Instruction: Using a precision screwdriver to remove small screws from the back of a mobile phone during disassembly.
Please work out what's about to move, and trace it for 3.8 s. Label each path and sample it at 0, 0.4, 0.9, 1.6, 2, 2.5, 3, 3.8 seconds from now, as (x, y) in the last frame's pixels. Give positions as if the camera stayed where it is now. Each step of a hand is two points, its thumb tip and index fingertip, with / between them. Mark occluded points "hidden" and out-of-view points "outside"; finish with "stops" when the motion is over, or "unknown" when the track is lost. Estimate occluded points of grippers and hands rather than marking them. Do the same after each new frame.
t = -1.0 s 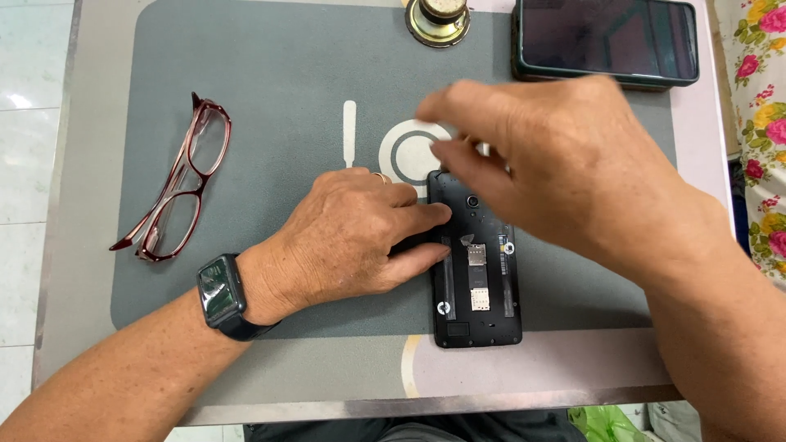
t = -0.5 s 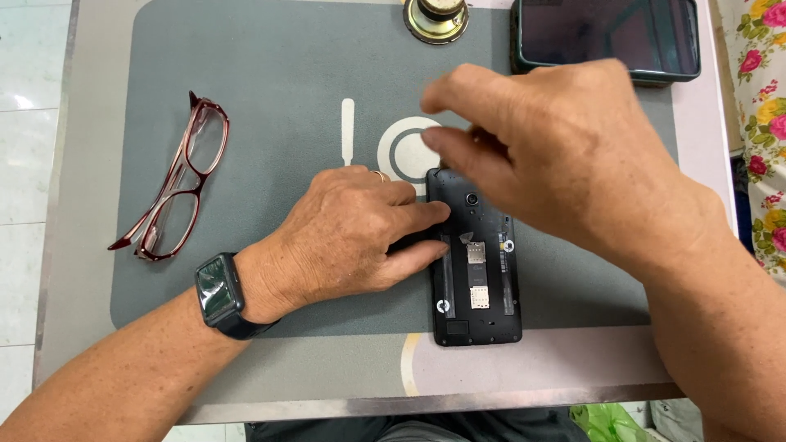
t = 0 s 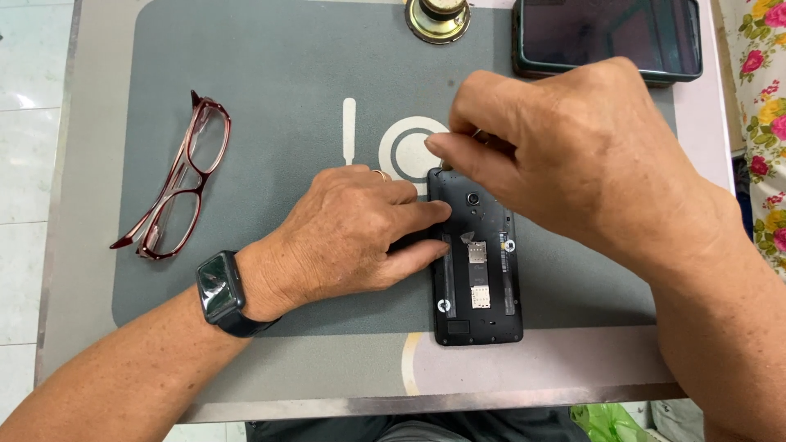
small precision screwdriver: (476, 136) (469, 146) (470, 144) (459, 156) (460, 146) (466, 142) (468, 142) (474, 135)
right hand: (446, 128)/(493, 139) (468, 145)/(436, 133) (465, 135)/(431, 116) (475, 153)/(405, 140) (462, 139)/(413, 118) (456, 126)/(418, 104) (452, 132)/(417, 112) (438, 125)/(431, 92)

